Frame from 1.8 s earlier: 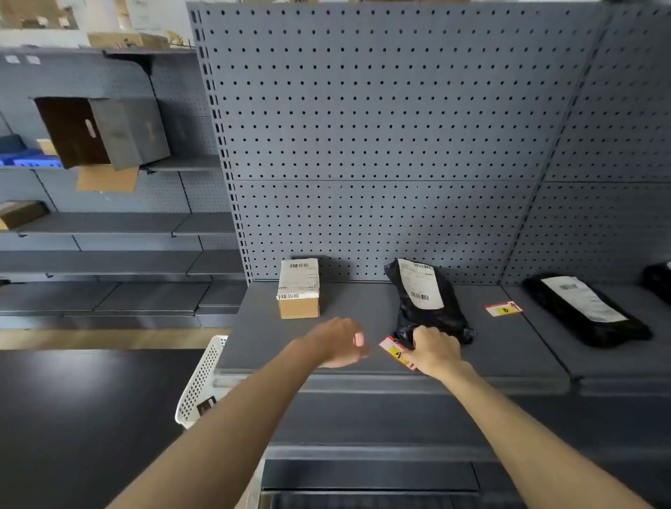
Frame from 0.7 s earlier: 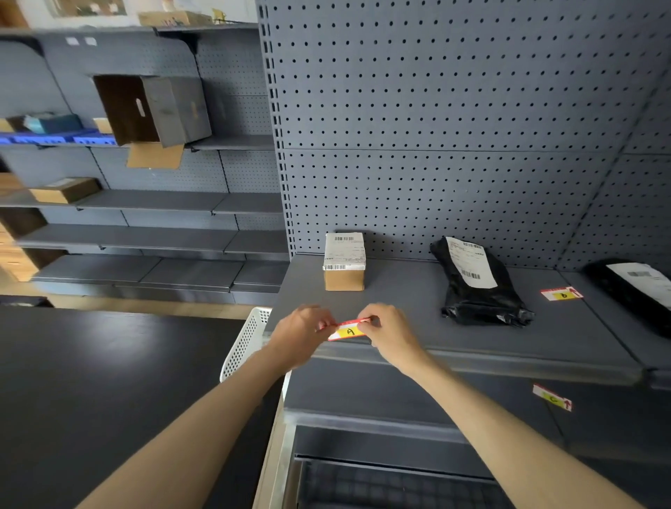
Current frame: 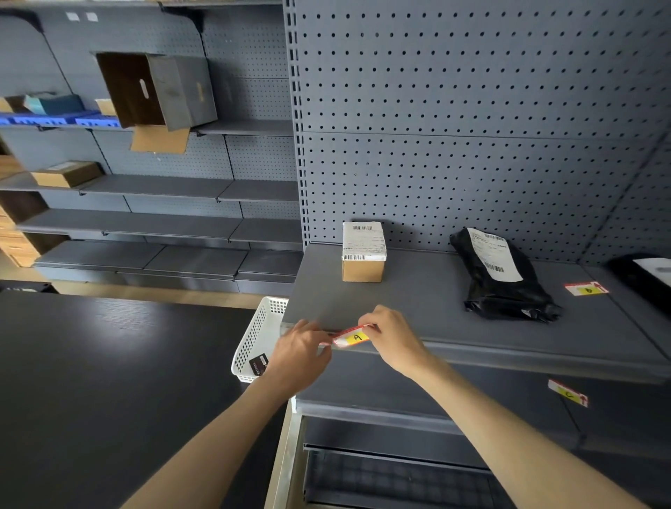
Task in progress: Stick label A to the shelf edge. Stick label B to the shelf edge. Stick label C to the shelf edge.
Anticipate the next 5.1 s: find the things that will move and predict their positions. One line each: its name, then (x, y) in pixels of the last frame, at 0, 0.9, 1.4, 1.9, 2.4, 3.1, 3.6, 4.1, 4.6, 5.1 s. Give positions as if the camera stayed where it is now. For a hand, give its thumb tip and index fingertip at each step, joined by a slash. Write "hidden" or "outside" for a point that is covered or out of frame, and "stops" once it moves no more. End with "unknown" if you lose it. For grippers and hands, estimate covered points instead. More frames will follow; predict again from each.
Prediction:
red and yellow label B: (586, 289) (586, 289) (586, 289) (586, 289) (594, 293) (527, 339) (513, 349) (523, 353) stops
left hand: (329, 341)/(334, 339) (550, 307)/(537, 302) (597, 294)/(590, 286) (581, 293)/(563, 279) (586, 294)/(581, 291) (507, 352)/(503, 345) (500, 371)/(501, 360) (525, 357)/(518, 358) (640, 414)/(630, 412) (590, 402)/(584, 396)
right hand: (367, 321)/(358, 328) (616, 317)/(626, 324) (629, 300)/(628, 295) (598, 291)/(591, 280) (618, 289)/(610, 289) (556, 331)/(545, 334) (539, 337)/(531, 345) (551, 342)/(554, 337) (660, 412)/(660, 411) (620, 409)/(630, 411)

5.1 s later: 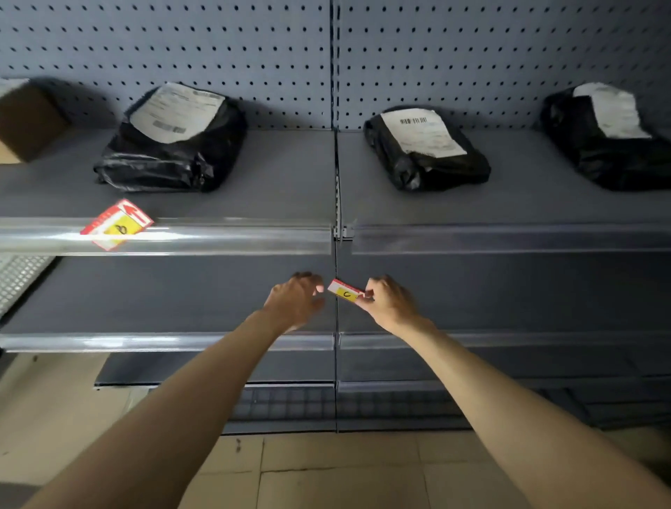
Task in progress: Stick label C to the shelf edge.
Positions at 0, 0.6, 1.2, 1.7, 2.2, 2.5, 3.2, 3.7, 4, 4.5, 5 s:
red and yellow label C: (347, 291) (350, 300) (380, 276) (467, 213) (456, 211) (457, 211) (460, 213) (460, 214) (455, 214) (453, 215) (450, 225)
left hand: (323, 295)/(324, 289) (336, 298)/(342, 290) (361, 254)/(362, 261) (404, 234)/(412, 220) (406, 245)/(414, 219) (408, 242)/(415, 219) (410, 267)/(410, 246) (415, 260)/(411, 234) (411, 253)/(412, 232) (411, 249)/(417, 233) (410, 253)/(418, 248)
right hand: (358, 299)/(371, 300) (361, 303)/(359, 294) (402, 268)/(397, 271) (504, 202)/(499, 208) (488, 192)/(481, 201) (489, 194)/(482, 200) (497, 196)/(488, 202) (492, 197)/(485, 208) (487, 199)/(478, 206) (483, 193)/(475, 205) (476, 198)/(466, 211)

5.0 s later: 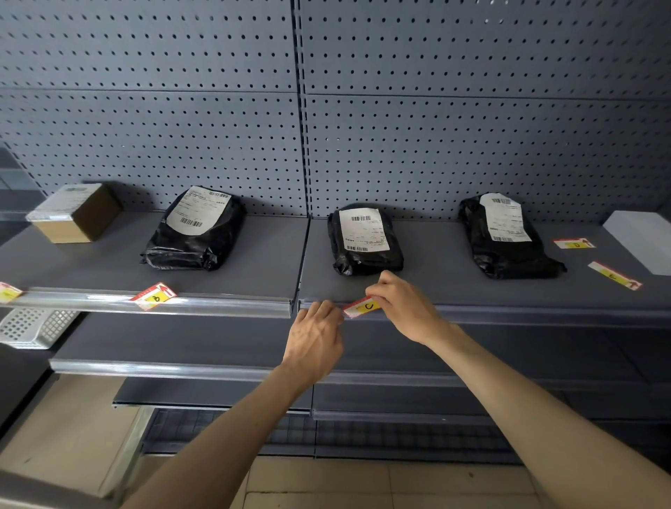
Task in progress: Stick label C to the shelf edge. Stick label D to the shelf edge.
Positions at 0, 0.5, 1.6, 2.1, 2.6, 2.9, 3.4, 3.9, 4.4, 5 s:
red and yellow label D: (575, 244) (575, 244) (586, 240) (569, 246) (589, 241) (574, 266) (537, 302) (539, 303) (520, 312) (511, 309)
left hand: (332, 326)/(340, 321) (370, 304)/(366, 298) (588, 239)/(574, 232) (573, 246)/(556, 232) (589, 232)/(584, 232) (579, 261)/(575, 262) (520, 331)/(517, 305) (523, 328)/(515, 308) (521, 324)/(513, 307) (627, 278)/(617, 268)
right hand: (374, 293)/(372, 298) (415, 286)/(418, 280) (605, 240)/(607, 237) (586, 249)/(583, 238) (613, 235)/(613, 239) (604, 261)/(602, 261) (573, 298)/(572, 304) (575, 297)/(568, 302) (551, 300)/(546, 301) (652, 280)/(663, 281)

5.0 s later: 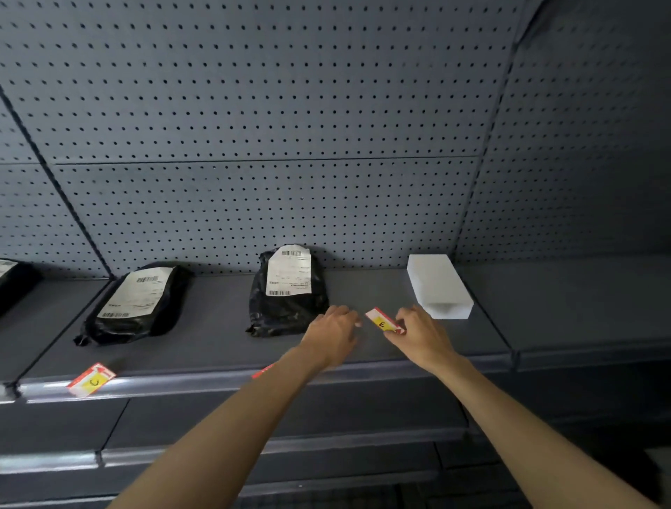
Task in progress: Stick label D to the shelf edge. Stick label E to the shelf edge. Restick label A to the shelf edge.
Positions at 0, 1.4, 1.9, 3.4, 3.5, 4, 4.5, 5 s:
red and yellow label E: (385, 321) (454, 351) (471, 351) (471, 358) stops
left hand: (357, 331)/(359, 320) (435, 363)/(433, 361) (451, 381)/(449, 363) (193, 375)/(181, 383) (100, 394)/(87, 404) outside outside outside
right hand: (386, 331)/(399, 330) (481, 347)/(475, 345) (500, 348)/(495, 347) (244, 370)/(276, 361) (156, 389)/(201, 375) outside outside outside

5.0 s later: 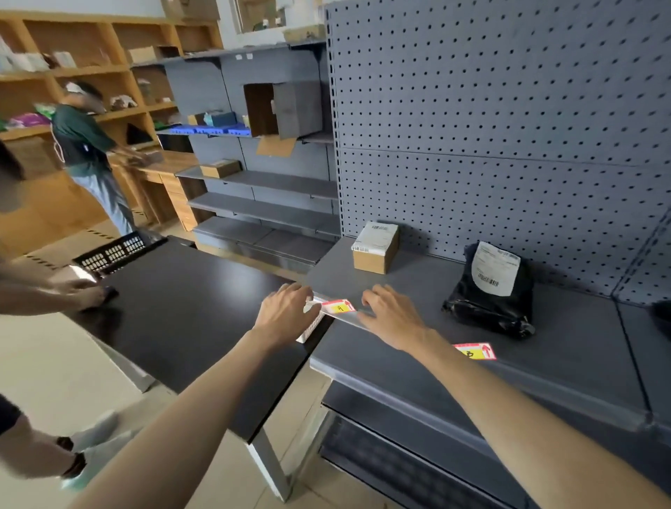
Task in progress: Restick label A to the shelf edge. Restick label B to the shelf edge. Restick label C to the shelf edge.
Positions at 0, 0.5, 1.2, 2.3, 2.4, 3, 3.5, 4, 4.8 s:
red and yellow label B: (474, 352) (474, 352) (474, 352) (468, 355) (470, 360) (482, 366) (472, 363) stops
left hand: (317, 301)/(310, 299) (321, 301)/(323, 299) (322, 297)/(322, 301) (451, 345)/(450, 340) (453, 343)/(451, 341) (466, 343)/(465, 342) outside/(661, 397) outside outside
right hand: (357, 308)/(367, 304) (347, 303)/(344, 303) (349, 307)/(350, 311) (492, 352)/(492, 351) (498, 355)/(496, 357) (510, 360)/(514, 360) outside outside outside

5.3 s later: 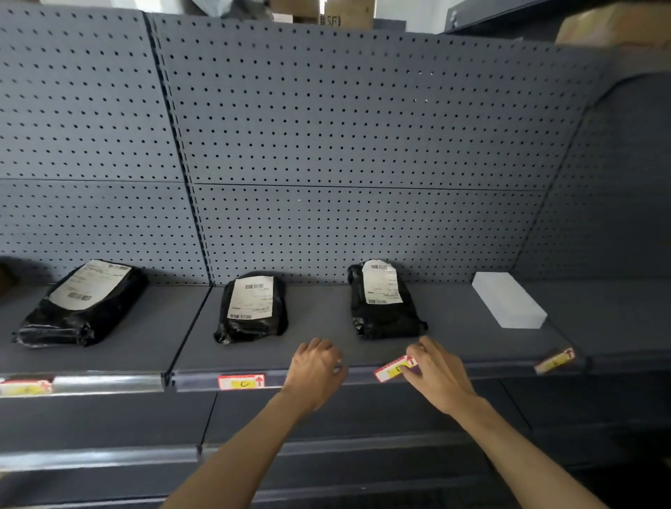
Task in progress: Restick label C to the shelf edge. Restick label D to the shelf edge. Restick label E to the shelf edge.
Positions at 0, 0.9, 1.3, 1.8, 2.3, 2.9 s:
red and yellow label D: (396, 367) (399, 374) (410, 376) stops
red and yellow label E: (555, 361) (555, 361) (555, 361) (544, 365) (535, 362) (528, 369)
left hand: (344, 363)/(338, 361) (374, 375)/(379, 369) (404, 364)/(399, 359) (520, 365)/(509, 360) (548, 368)/(542, 359) (537, 365)/(535, 360)
right hand: (403, 366)/(410, 357) (421, 370)/(420, 370) (439, 370)/(441, 366) (569, 365)/(570, 359) (580, 361)/(573, 352) (575, 367)/(572, 362)

